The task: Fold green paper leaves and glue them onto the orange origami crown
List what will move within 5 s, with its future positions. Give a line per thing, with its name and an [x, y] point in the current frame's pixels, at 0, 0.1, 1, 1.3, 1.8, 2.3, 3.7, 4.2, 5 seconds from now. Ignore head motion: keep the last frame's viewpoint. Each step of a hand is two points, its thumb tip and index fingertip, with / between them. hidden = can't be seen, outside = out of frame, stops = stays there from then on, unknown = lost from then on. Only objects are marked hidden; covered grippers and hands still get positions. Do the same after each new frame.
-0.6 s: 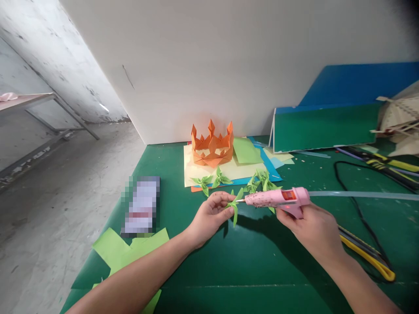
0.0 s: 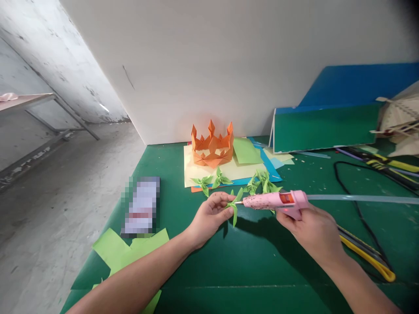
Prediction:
pink hot glue gun: [282, 202] [283, 202] [289, 199] [300, 190] [306, 185] [304, 190] [312, 195] stops
folded green paper leaf: [234, 205] [234, 205] [233, 206] [232, 204] [230, 204] [236, 209] [238, 219] [240, 219] [242, 216]
left hand: [238, 208]/[237, 202] [238, 208]/[237, 202] [236, 209]/[236, 202] [235, 208]/[234, 200] [233, 210]/[229, 199] [240, 216]/[234, 205] [252, 225]/[245, 218] [249, 223]/[246, 219] [249, 218]/[244, 215]
right hand: [280, 208]/[286, 213] [283, 207]/[287, 210] [288, 204]/[295, 210] [287, 200]/[303, 197] [311, 193]/[319, 206] [302, 193]/[310, 192] [253, 220]/[249, 221] [251, 221]/[249, 225] [251, 219]/[249, 221]

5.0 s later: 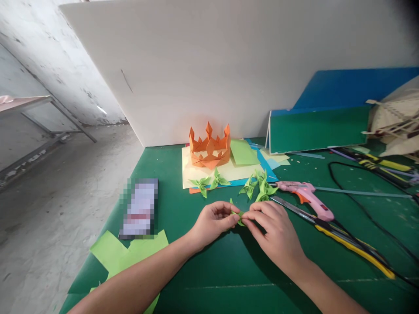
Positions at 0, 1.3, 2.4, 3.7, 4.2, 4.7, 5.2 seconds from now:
folded green paper leaf: [238, 215] [237, 218] [238, 224] [233, 235] [232, 235] [230, 237] [230, 231]
left hand: [244, 216]/[240, 214] [238, 218]/[238, 216] [237, 221]/[238, 222] [235, 226]/[237, 228] [233, 225]/[234, 227] [238, 227]/[235, 226] [241, 248]/[235, 223]
right hand: [247, 218]/[245, 220] [249, 225]/[244, 223] [247, 226]/[244, 226] [246, 224]/[242, 229] [246, 224]/[242, 229] [244, 226]/[241, 230] [239, 228]/[237, 233]

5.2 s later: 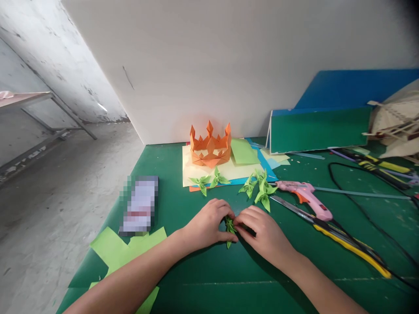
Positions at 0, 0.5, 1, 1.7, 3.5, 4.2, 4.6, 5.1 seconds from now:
pink hot glue gun: [302, 192] [302, 192] [302, 192] [302, 192] [307, 186] [276, 188] [276, 188] [279, 186]
folded green paper leaf: [230, 228] [229, 229] [229, 212] [210, 184] stops
folded green paper leaf: [264, 194] [264, 194] [264, 194] [257, 199] [236, 204] stops
left hand: [240, 244]/[235, 221] [238, 246]/[233, 223] [227, 217]/[229, 209] [242, 219]/[242, 205] [241, 210]/[237, 195] [241, 206]/[234, 197] stops
right hand: [238, 225]/[237, 230] [237, 225]/[235, 230] [250, 215]/[240, 209] [271, 196]/[264, 197] [316, 199]/[312, 197] [271, 203]/[285, 196] [275, 200]/[288, 196] [278, 198]/[291, 197]

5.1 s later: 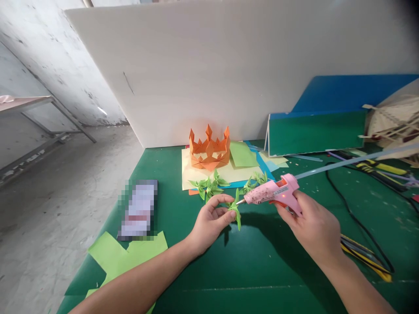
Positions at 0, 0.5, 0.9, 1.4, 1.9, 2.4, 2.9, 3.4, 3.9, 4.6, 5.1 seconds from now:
pink hot glue gun: [276, 191] [281, 190] [285, 190] [287, 186] [303, 182] [299, 189] [302, 190] stops
folded green paper leaf: [236, 207] [236, 211] [236, 211] [236, 211] [232, 209] [233, 210] [235, 211] [238, 217] [238, 224] [238, 227] [238, 228]
left hand: [239, 211]/[233, 203] [238, 215]/[238, 203] [237, 216]/[239, 204] [236, 217]/[239, 205] [234, 216]/[234, 202] [234, 218]/[234, 205] [238, 215]/[236, 206] [244, 224]/[240, 214] [241, 228]/[241, 219] [241, 230]/[242, 223] [242, 233]/[241, 222]
right hand: [275, 203]/[288, 201] [277, 202]/[291, 199] [280, 200]/[294, 200] [286, 201]/[294, 195] [307, 192]/[309, 189] [305, 195]/[308, 195] [239, 230]/[244, 222] [251, 219]/[248, 217] [248, 221]/[243, 216] [248, 223]/[241, 220] [249, 224]/[242, 225]

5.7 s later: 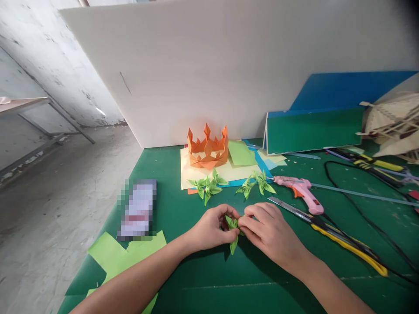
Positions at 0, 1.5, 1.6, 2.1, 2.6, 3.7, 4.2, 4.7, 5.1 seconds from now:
folded green paper leaf: [234, 228] [234, 227] [234, 227] [234, 227] [235, 227] [236, 230] [237, 229] [238, 225] [237, 219]
left hand: [238, 234]/[238, 221] [243, 230]/[238, 220] [243, 230]/[238, 219] [244, 229]/[240, 219] [243, 231]/[239, 219] [246, 237]/[240, 223] [246, 234]/[240, 221] [245, 232]/[238, 218] [243, 225]/[235, 214]
right hand: [243, 224]/[242, 229] [247, 222]/[244, 229] [246, 223]/[244, 227] [248, 221]/[246, 228] [249, 221]/[248, 228] [249, 224]/[247, 234] [254, 219]/[251, 226] [258, 214]/[251, 215] [252, 223]/[251, 209]

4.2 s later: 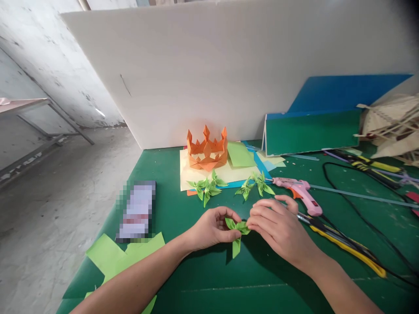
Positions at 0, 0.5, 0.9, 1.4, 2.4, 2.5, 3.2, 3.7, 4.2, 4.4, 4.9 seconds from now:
pink hot glue gun: [297, 188] [297, 188] [297, 188] [297, 188] [314, 170] [311, 173] [283, 200] [281, 203] stops
folded green paper leaf: [237, 230] [237, 226] [237, 221] [238, 225] [231, 217] [231, 218] [233, 220] stops
left hand: [246, 236]/[240, 223] [245, 234]/[238, 220] [243, 227]/[235, 216] [239, 222]/[236, 220] [230, 214]/[226, 214] [231, 214]/[226, 213] [234, 215]/[228, 209] stops
right hand: [253, 220]/[250, 227] [258, 216]/[251, 216] [252, 224]/[251, 211] [248, 225]/[247, 220] [313, 192]/[309, 187] unknown

